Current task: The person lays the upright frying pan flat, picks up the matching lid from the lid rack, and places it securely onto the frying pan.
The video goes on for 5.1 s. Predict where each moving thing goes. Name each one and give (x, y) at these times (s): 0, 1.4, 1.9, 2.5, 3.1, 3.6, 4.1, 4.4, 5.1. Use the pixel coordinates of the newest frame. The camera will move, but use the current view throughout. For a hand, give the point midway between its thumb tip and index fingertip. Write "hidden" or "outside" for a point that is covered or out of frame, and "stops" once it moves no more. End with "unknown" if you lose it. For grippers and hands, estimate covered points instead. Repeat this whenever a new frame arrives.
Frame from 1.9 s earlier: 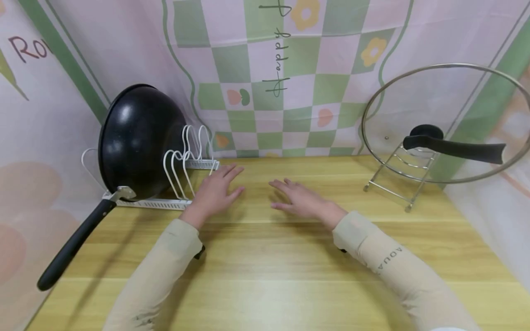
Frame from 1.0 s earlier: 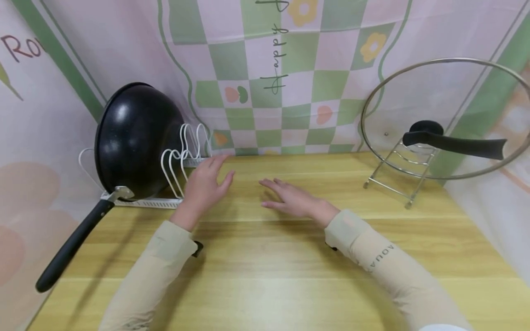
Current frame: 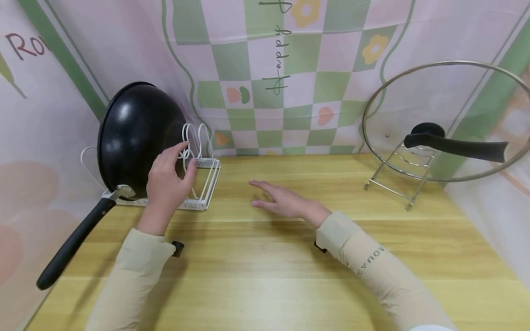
right hand: (261, 192) (242, 186) (228, 184) (215, 191) (207, 194) (208, 197) stops

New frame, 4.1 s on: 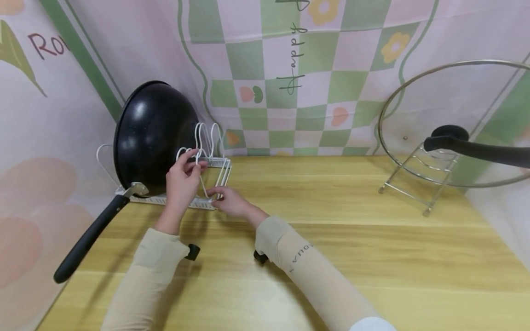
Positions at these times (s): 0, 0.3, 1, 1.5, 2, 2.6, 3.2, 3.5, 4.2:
black frying pan: (154, 140) (154, 140) (154, 140) (157, 141) (159, 141) (162, 141) (164, 141) (166, 141) (170, 141)
left hand: (210, 157) (210, 157) (210, 157) (215, 157) (217, 158) (220, 158) (224, 157) (226, 157) (230, 157)
right hand: (219, 198) (219, 199) (218, 200) (222, 200) (225, 200) (228, 200) (230, 199) (232, 199) (235, 197)

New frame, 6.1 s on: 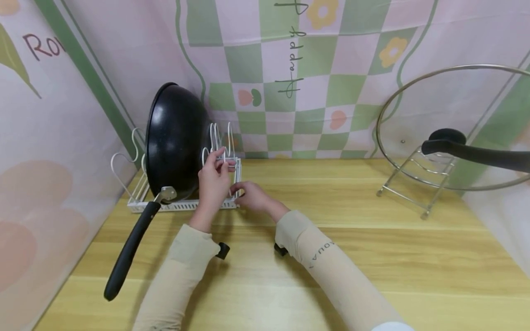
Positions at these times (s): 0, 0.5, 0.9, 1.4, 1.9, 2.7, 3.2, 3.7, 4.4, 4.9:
black frying pan: (177, 143) (179, 142) (180, 141) (182, 141) (185, 141) (188, 141) stops
left hand: (237, 155) (239, 154) (241, 153) (243, 152) (245, 151) (248, 150) stops
right hand: (243, 197) (245, 196) (246, 195) (247, 194) (249, 193) (252, 191) (253, 191) stops

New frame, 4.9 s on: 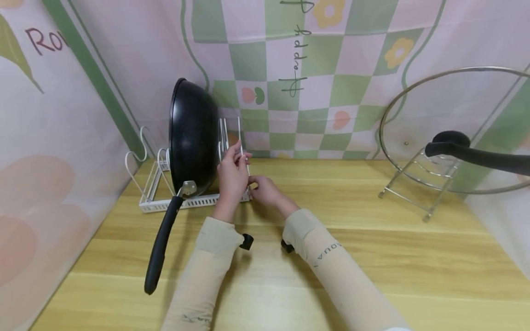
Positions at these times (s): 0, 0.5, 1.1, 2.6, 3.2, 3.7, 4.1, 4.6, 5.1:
black frying pan: (194, 138) (195, 138) (197, 138) (204, 138) stops
right hand: (258, 188) (259, 188) (260, 188) (266, 186) stops

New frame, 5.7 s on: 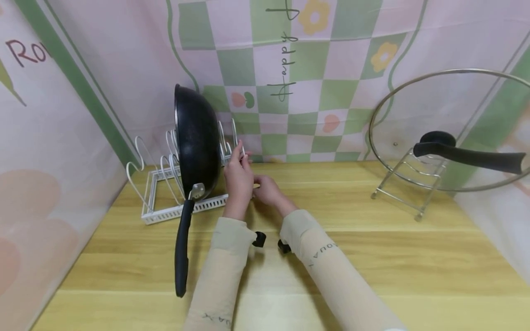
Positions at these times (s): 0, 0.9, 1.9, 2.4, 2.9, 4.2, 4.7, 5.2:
left hand: (254, 147) (258, 156) (260, 173) (259, 182) (257, 197) (216, 219) (196, 220) (187, 216)
right hand: (259, 186) (263, 194) (262, 185) (258, 193) (259, 200) (250, 212) (239, 222) (229, 235)

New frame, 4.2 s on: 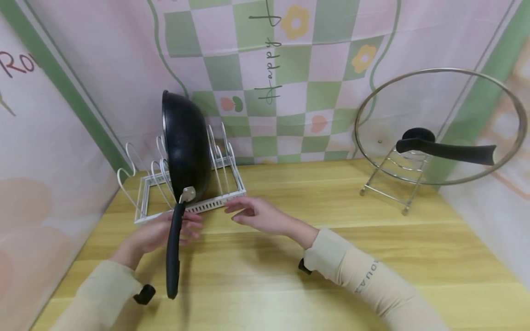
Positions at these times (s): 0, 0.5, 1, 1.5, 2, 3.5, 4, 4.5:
left hand: (207, 221) (188, 222) (178, 218) (190, 215) (195, 216) (194, 222) (194, 224) (196, 226)
right hand: (241, 212) (230, 222) (220, 235) (207, 247) (195, 257) (179, 261) (181, 260) (185, 260)

